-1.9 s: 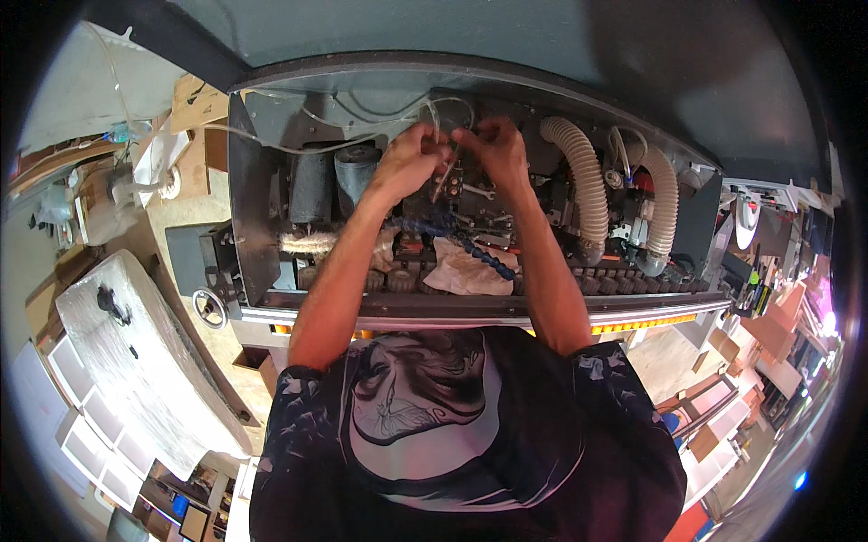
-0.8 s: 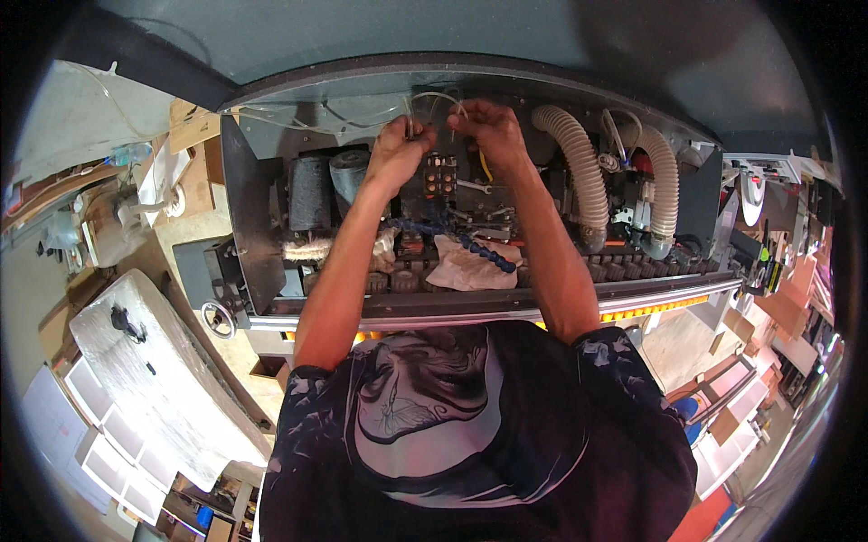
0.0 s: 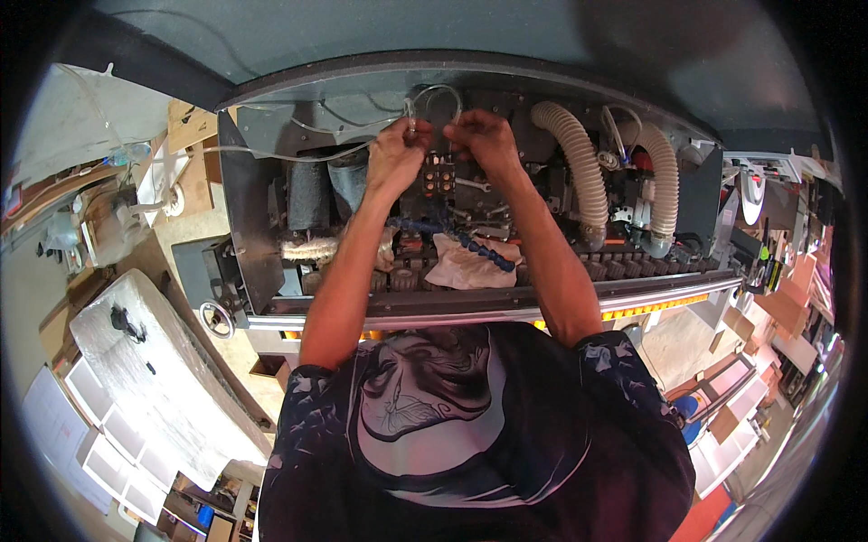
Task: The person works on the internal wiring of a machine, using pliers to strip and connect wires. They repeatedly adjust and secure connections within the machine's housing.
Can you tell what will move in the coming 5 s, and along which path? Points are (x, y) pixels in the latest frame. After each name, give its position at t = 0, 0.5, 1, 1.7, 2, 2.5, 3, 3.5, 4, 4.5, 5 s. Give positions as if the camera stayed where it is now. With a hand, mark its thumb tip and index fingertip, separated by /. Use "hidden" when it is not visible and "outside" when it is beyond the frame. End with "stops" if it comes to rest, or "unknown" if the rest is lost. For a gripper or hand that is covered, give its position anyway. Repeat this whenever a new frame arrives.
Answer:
clear plastic tubing: (325, 159) (317, 149) (321, 142) (317, 150) (312, 149) (324, 148) (317, 149) (313, 153) (307, 152) (297, 156) (293, 155)
left hand: (429, 141)/(424, 130) (422, 137)/(417, 140) (437, 119)/(430, 119) (431, 138)/(421, 133) (403, 143)/(403, 136) (438, 107)/(426, 117) (429, 106)/(417, 114) (436, 140)/(427, 140) (436, 147)/(427, 144) (401, 113)/(406, 95) (408, 110)/(405, 98)
right hand: (447, 127)/(453, 129) (446, 139)/(461, 145) (439, 144)/(455, 147) (437, 121)/(441, 117) (437, 129)/(439, 126) (438, 130)/(436, 121) (432, 132)/(433, 118) (466, 144)/(468, 147) (452, 146)/(454, 142) (459, 110)/(453, 93) (436, 107)/(430, 95)

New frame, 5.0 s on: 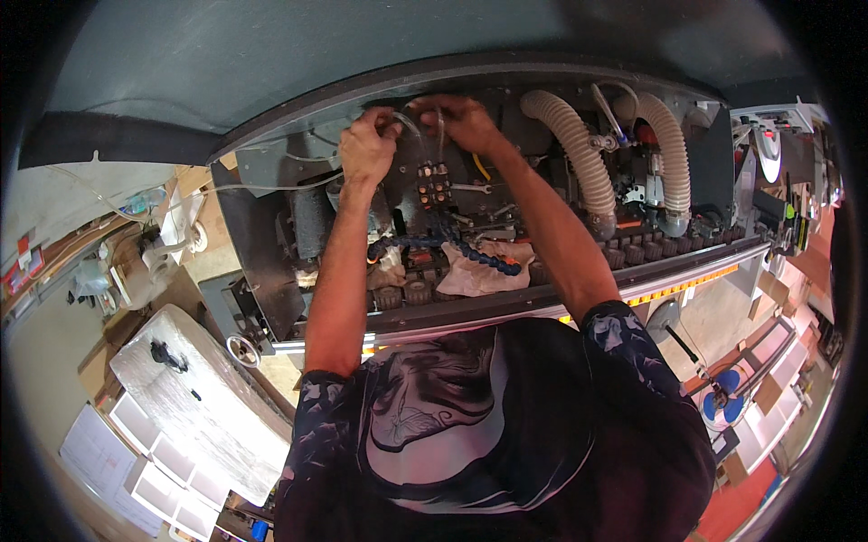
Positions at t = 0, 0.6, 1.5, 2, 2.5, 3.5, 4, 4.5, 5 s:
clear plastic tubing: (292, 188) (288, 186) (281, 179) (302, 176) (290, 175) (313, 160) (291, 182) stops
left hand: (394, 125)/(389, 113) (392, 125)/(386, 118) (360, 157)/(357, 141) (371, 179)/(369, 169) (350, 183)/(349, 172) (384, 289)/(375, 305) (372, 289)/(371, 303) (370, 287)/(369, 300) (360, 293)/(361, 306)
right hand: (421, 116)/(414, 105) (422, 119)/(412, 113) (432, 118)/(429, 114) (432, 125)/(427, 118) (453, 119)/(449, 101) (415, 118)/(410, 113) (430, 93)/(439, 92) (453, 122)/(453, 121) (471, 121)/(484, 97)

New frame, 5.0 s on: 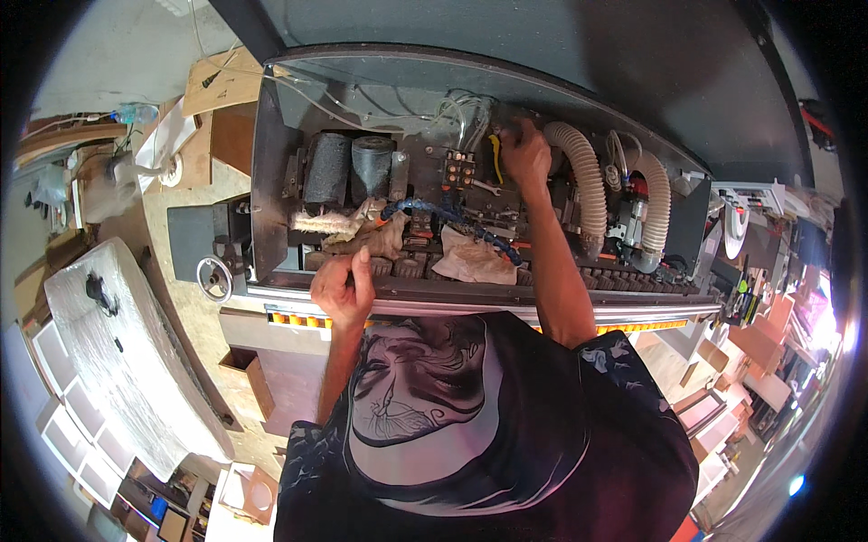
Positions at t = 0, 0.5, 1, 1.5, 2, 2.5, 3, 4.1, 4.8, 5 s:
small silver wrench: (487, 187) (487, 187) (497, 169) (508, 150) (518, 140) hidden hidden hidden hidden hidden
left hand: (362, 251)/(358, 265) (336, 243)/(337, 259) (335, 237)/(332, 256) (334, 229)/(329, 250) (337, 230)/(330, 251) (338, 227)/(333, 243) (381, 236)/(368, 235) (313, 242)/(320, 256) (321, 241)/(325, 251) (415, 241)/(405, 231)
right hand: (496, 130)/(513, 113) (485, 149)/(508, 126) (471, 182)/(478, 162) (490, 143)/(501, 140) (508, 133)/(521, 130) (512, 147)/(516, 134) (460, 308)/(466, 281) (371, 255)/(401, 265) (371, 255)/(400, 263) (384, 258)/(385, 245)

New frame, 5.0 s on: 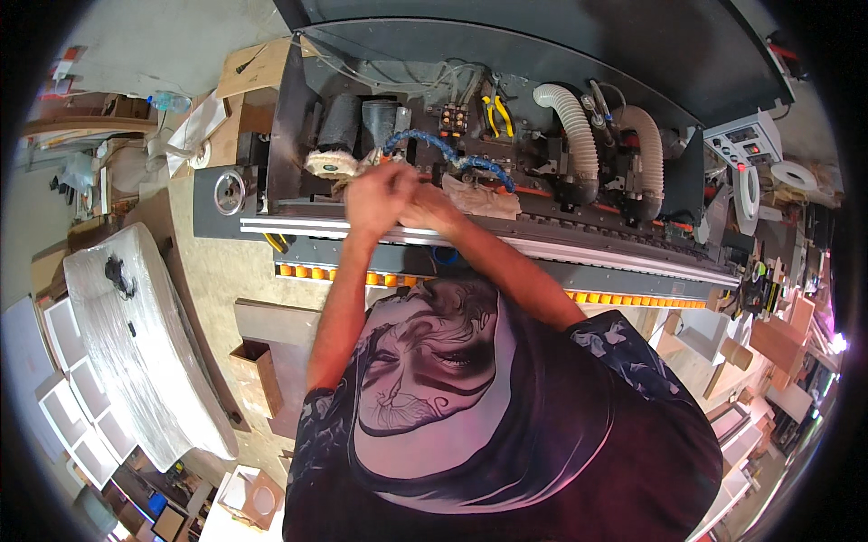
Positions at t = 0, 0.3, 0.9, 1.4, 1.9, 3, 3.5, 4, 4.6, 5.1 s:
left hand: (411, 174)/(403, 170) (480, 210)/(480, 199) (470, 196)/(482, 195) (469, 194)/(484, 196) (467, 198)/(476, 199) stops
right hand: (384, 196)/(389, 198) (368, 196)/(404, 215) (367, 199)/(400, 216) (372, 197)/(392, 207) (376, 203)/(400, 210) (374, 201)/(395, 209) (374, 203)/(388, 201) (380, 208)/(385, 196) (377, 206)/(378, 196) (384, 207)/(388, 198)

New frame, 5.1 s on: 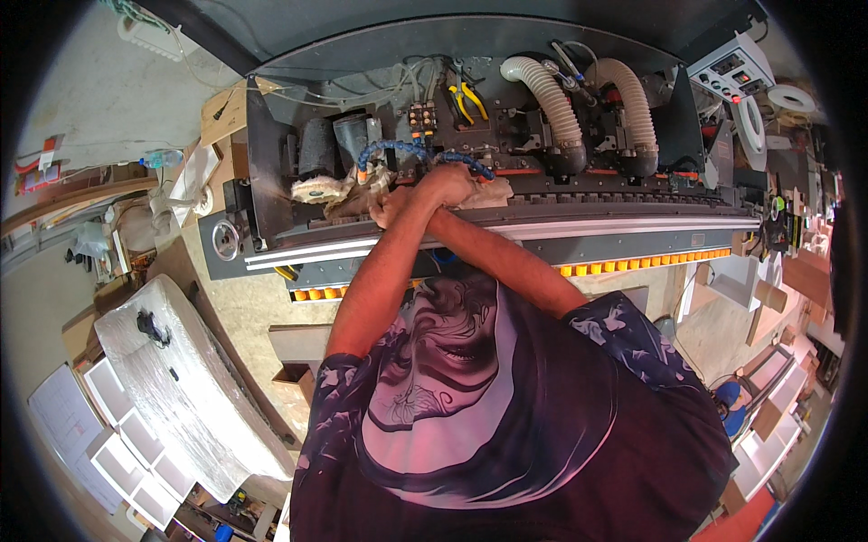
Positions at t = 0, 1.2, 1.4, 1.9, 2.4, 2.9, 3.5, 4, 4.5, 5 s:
left hand: (464, 192)/(468, 188) (463, 193)/(472, 188) (469, 193)/(473, 189) (467, 194)/(473, 188) (463, 193)/(474, 189) (422, 166)/(434, 163) (392, 119)/(393, 123) (398, 117)/(405, 120) (404, 110)/(409, 118) (405, 105)/(394, 100)

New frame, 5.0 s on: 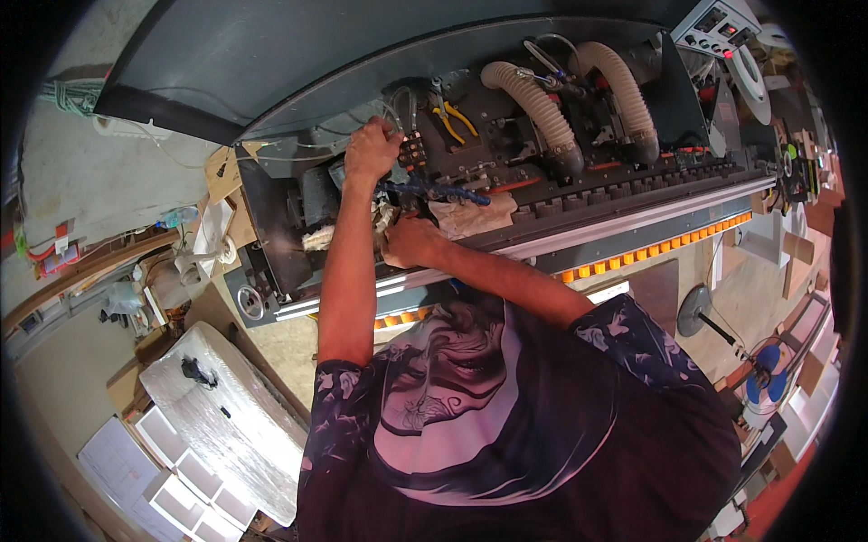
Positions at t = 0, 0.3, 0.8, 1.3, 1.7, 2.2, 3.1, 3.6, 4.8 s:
white plastic jug with red cap: (132, 129) (132, 129) (132, 129) (132, 129) (132, 129) (132, 129) (132, 129) (122, 112) (151, 87)
left hand: (397, 135)/(385, 131) (393, 146)/(388, 138) (366, 219)/(356, 208) (345, 256)/(339, 253) (368, 255)/(364, 251) (356, 257)/(351, 255) (310, 302)/(279, 285) (113, 155)/(107, 154) (95, 72)/(93, 65)
right hand: (391, 253)/(401, 246) (390, 251)/(400, 246) (386, 250)/(395, 243) (388, 230)/(397, 220) (402, 226)/(420, 218) (388, 234)/(407, 230) (407, 233)/(414, 221) (421, 227)/(425, 218) (405, 235)/(419, 229)

